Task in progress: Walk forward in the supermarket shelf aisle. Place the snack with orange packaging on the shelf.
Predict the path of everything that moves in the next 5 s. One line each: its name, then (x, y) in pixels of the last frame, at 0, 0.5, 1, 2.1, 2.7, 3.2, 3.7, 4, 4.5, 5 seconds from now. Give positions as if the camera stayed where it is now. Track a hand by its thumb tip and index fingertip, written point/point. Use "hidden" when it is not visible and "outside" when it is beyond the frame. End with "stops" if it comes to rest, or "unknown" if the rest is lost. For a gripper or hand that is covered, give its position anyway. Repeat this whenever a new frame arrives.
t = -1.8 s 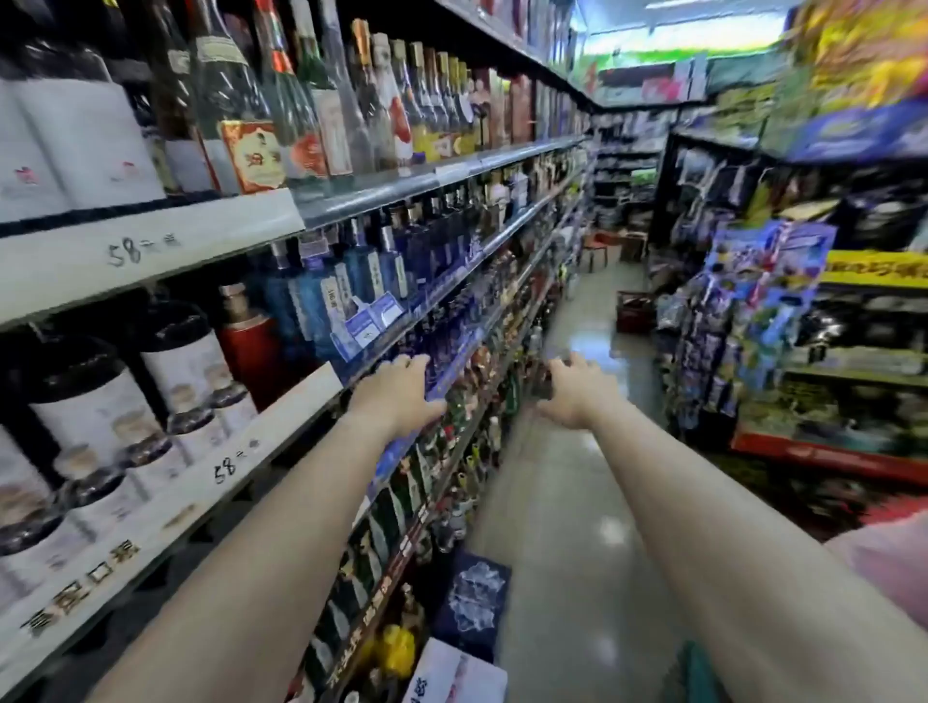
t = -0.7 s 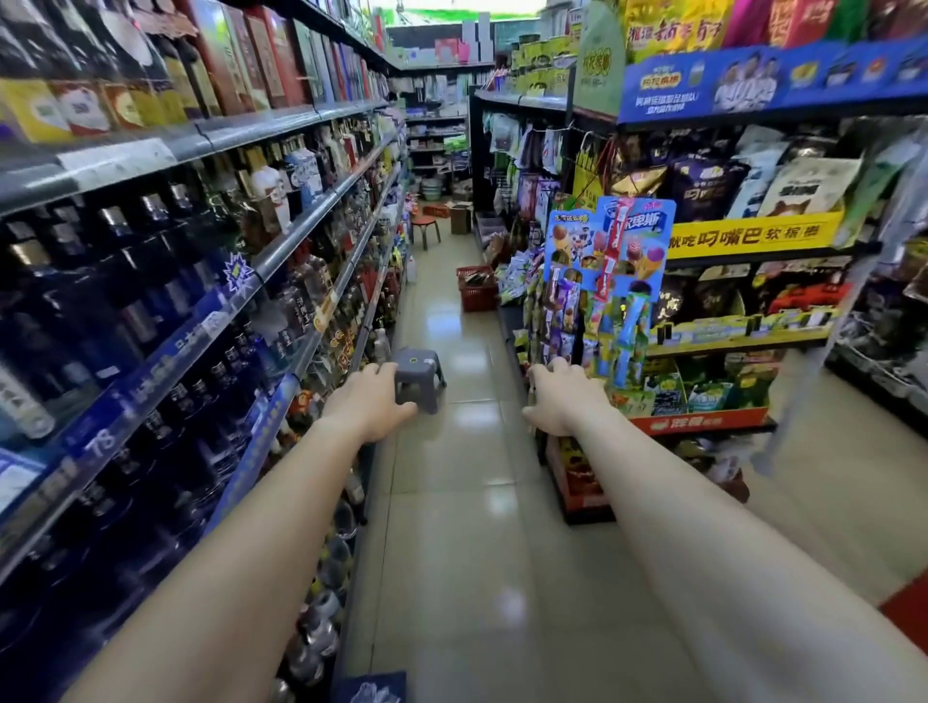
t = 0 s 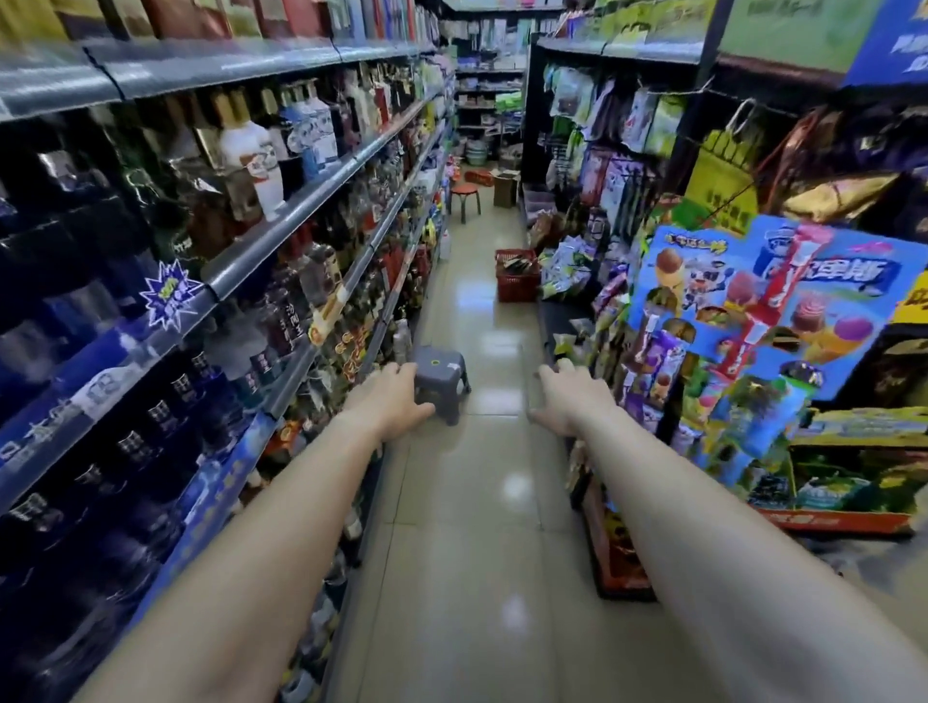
left hand: (433, 405)/(414, 366) (460, 280)/(448, 263) (477, 228)/(464, 216) (557, 206)/(561, 200) (591, 228)/(609, 228) (574, 252)/(595, 258) (591, 343)/(608, 346) (586, 368)/(604, 369) (562, 342)/(578, 341) (586, 361)/(601, 360)
right hand: (528, 412)/(542, 378) (518, 283)/(529, 267) (519, 234)/(527, 224) (577, 213)/(593, 216) (605, 234)/(625, 242) (573, 261)/(590, 273) (584, 357)/(601, 368) (583, 383)/(599, 393) (560, 362)/(577, 368) (586, 384)/(602, 390)

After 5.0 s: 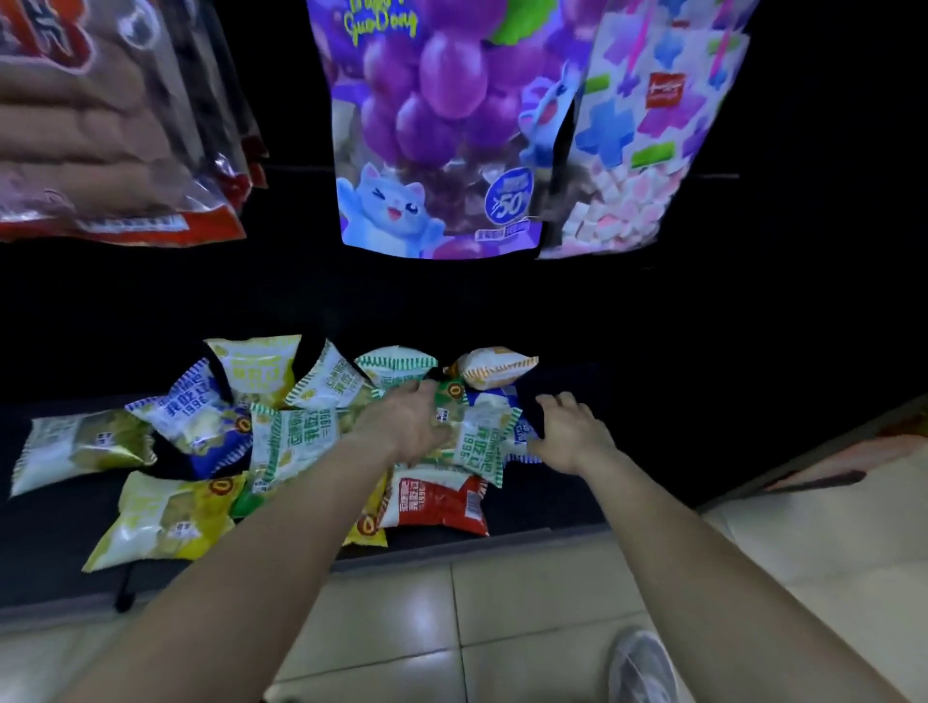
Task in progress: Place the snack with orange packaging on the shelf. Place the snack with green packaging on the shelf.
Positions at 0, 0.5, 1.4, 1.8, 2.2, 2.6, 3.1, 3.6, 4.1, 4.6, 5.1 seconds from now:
orange and white snack bag: (493, 365) (484, 370) (592, 487) (580, 461) (592, 464) (595, 387) (606, 349) (613, 348) stops
left hand: (453, 425)/(433, 378) (463, 396)/(448, 360) (614, 570)/(565, 468) (623, 526)/(553, 445) (588, 479)/(571, 406) (604, 400)/(577, 345) (606, 359)/(593, 322) (612, 348)/(592, 304) (512, 424)/(494, 377) (431, 484)/(415, 430) (425, 452)/(399, 414)
right hand: (525, 443)/(540, 399) (514, 394)/(515, 361) (671, 436)/(679, 447) (615, 497)/(621, 441) (612, 502)/(611, 434) (640, 427)/(656, 398) (615, 428)/(622, 407) (614, 439)/(617, 421) (599, 405)/(605, 378) (483, 457)/(503, 406) (487, 478)/(493, 415)

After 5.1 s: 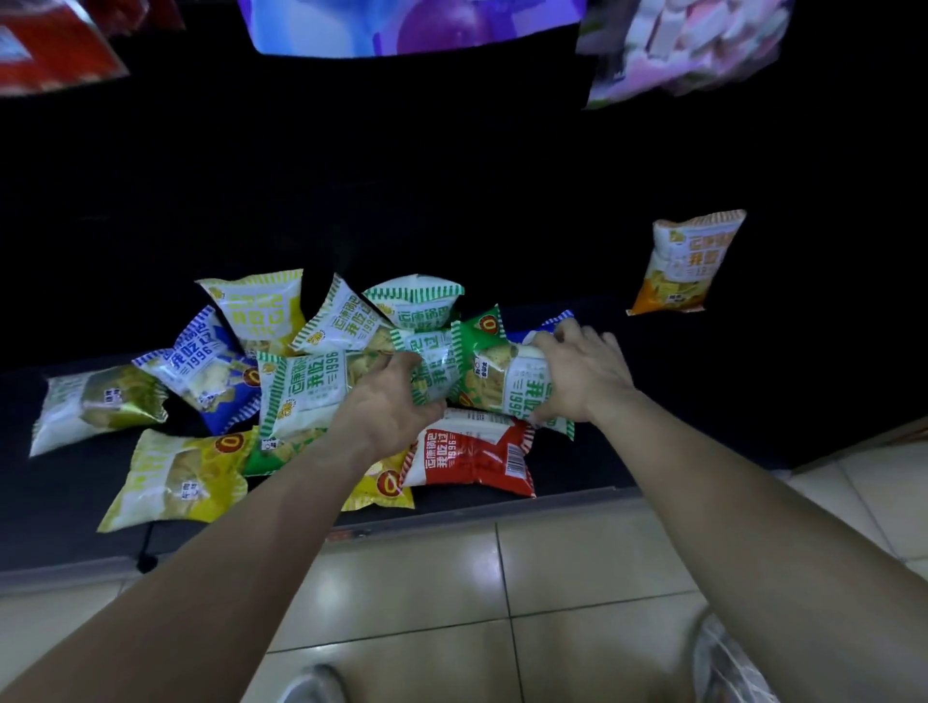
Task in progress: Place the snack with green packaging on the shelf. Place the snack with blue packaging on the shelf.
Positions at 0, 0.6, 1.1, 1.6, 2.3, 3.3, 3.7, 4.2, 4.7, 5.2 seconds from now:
green and white snack bag: (510, 380) (586, 451) (644, 409) (670, 469) (703, 309) (714, 293) stops
blue and white snack bag: (545, 328) (545, 328) (545, 328) (545, 328) (545, 328) (545, 328) (556, 366) (586, 366) (584, 386) (651, 378)
left hand: (447, 396)/(415, 351) (563, 495)/(525, 360) (624, 501)/(545, 395) (673, 458)/(635, 351) (711, 294)/(679, 254) (534, 343)/(518, 313) (510, 359)/(499, 329) (514, 361)/(508, 331) (517, 366)/(508, 335) (593, 366)/(582, 305)
right hand: (530, 427)/(536, 350) (648, 519)/(603, 332) (688, 442)/(727, 355) (687, 486)/(706, 364) (744, 387)/(764, 340) (603, 383)/(622, 356) (561, 384)/(586, 395) (591, 416)/(603, 401) (595, 422)/(626, 388) (668, 388)/(673, 327)

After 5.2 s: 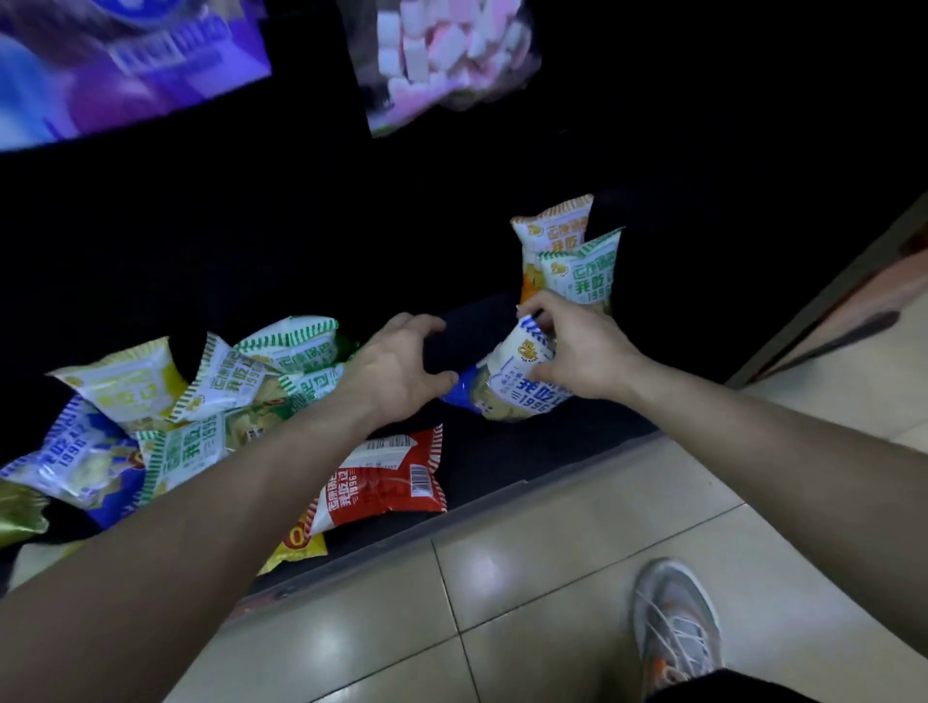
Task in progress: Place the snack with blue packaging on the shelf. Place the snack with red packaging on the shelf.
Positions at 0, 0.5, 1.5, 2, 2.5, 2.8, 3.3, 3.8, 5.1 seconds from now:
blue and white snack bag: (512, 374) (565, 377) (596, 308) (614, 323) (610, 312) stops
red and white snack bag: (380, 480) (380, 480) (380, 480) (380, 480) (380, 480) (382, 478) (391, 451) (378, 448) (525, 413)
left hand: (457, 375)/(440, 318) (586, 394)/(567, 336) (602, 302)/(580, 269) (619, 304)/(593, 259) (385, 460)/(376, 401) (319, 478)/(310, 425) (333, 458)/(324, 412) (337, 458)/(328, 412) (525, 440)/(485, 295)
right hand: (530, 379)/(521, 321) (619, 395)/(615, 251) (642, 381)/(649, 357) (627, 398)/(630, 377) (467, 456)/(469, 422) (405, 530)/(401, 443) (405, 446)/(407, 408) (348, 456)/(363, 405) (569, 498)/(554, 371)

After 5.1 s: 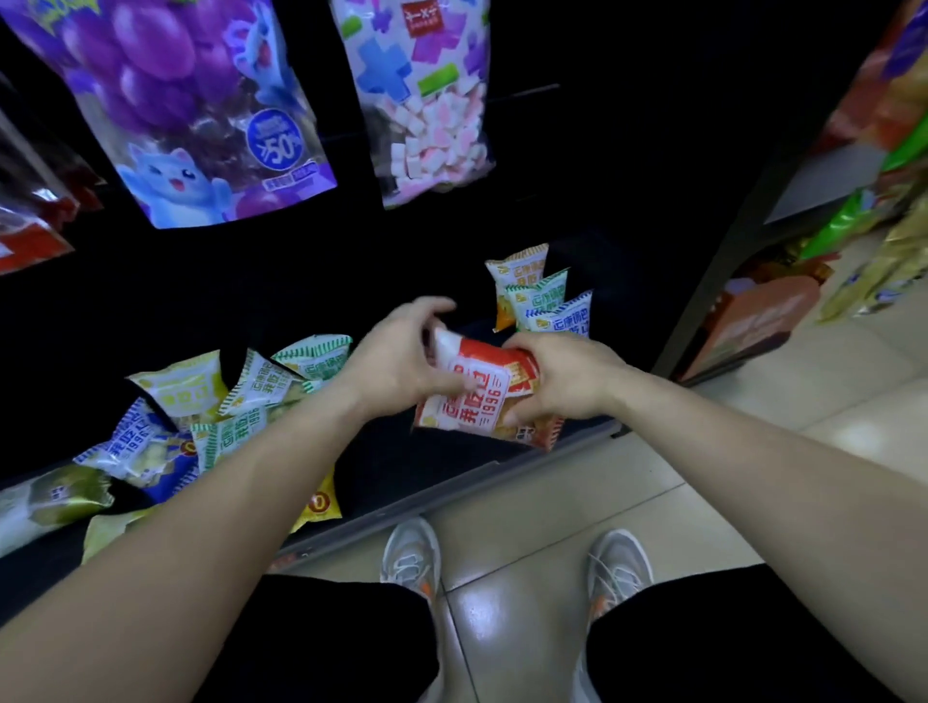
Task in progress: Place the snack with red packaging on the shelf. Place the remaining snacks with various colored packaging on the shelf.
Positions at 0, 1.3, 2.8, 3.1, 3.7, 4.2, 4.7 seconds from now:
red and white snack bag: (486, 388) (585, 367) stops
green and white snack bag: (359, 385) (359, 385) (345, 400) (369, 406) (391, 352) (447, 348) (468, 316)
green and white snack bag: (239, 435) (239, 435) (306, 427) (307, 433) (320, 383) stops
left hand: (476, 389)/(455, 307) (588, 374)/(567, 331) (294, 412)/(282, 384) (301, 412)/(288, 386) (352, 380)/(332, 325) (442, 357)/(415, 311) (463, 319)/(444, 286)
right hand: (504, 425)/(499, 355) (629, 431)/(626, 417) (358, 403)/(353, 360) (377, 427)/(384, 384) (402, 395)/(418, 336) (509, 377)/(522, 334) (514, 332)/(516, 308)

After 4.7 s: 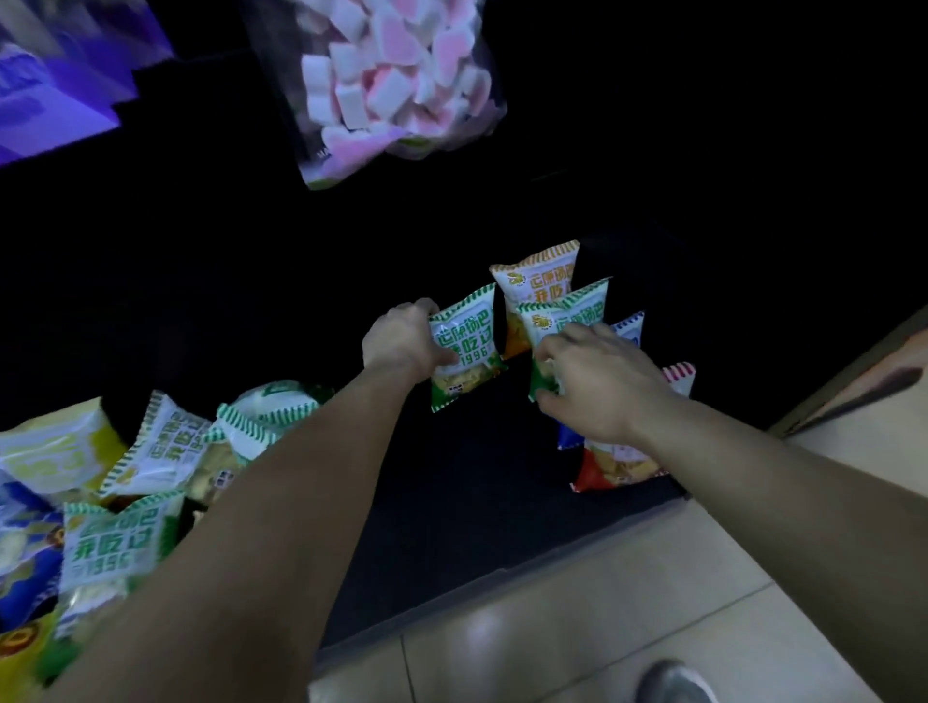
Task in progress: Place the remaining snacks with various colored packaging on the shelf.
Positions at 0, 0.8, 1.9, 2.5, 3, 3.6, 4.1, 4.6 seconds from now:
green and white snack bag: (464, 348) (456, 327) (447, 320) stops
green and white snack bag: (257, 432) (257, 432) (254, 482) (338, 516) (323, 539) (352, 551) (372, 511) (466, 376)
left hand: (456, 353)/(430, 303) (443, 331)/(433, 285) (152, 513)/(143, 446) (232, 523)/(229, 453) (229, 540)/(230, 465) (256, 545)/(258, 466) (352, 500)/(342, 437) (454, 368)/(425, 321)
right hand: (533, 388)/(535, 345) (508, 414)/(511, 377) (278, 475)/(286, 433) (359, 497)/(344, 465) (325, 540)/(328, 480) (387, 566)/(385, 498) (423, 479)/(420, 385) (591, 393)/(600, 357)

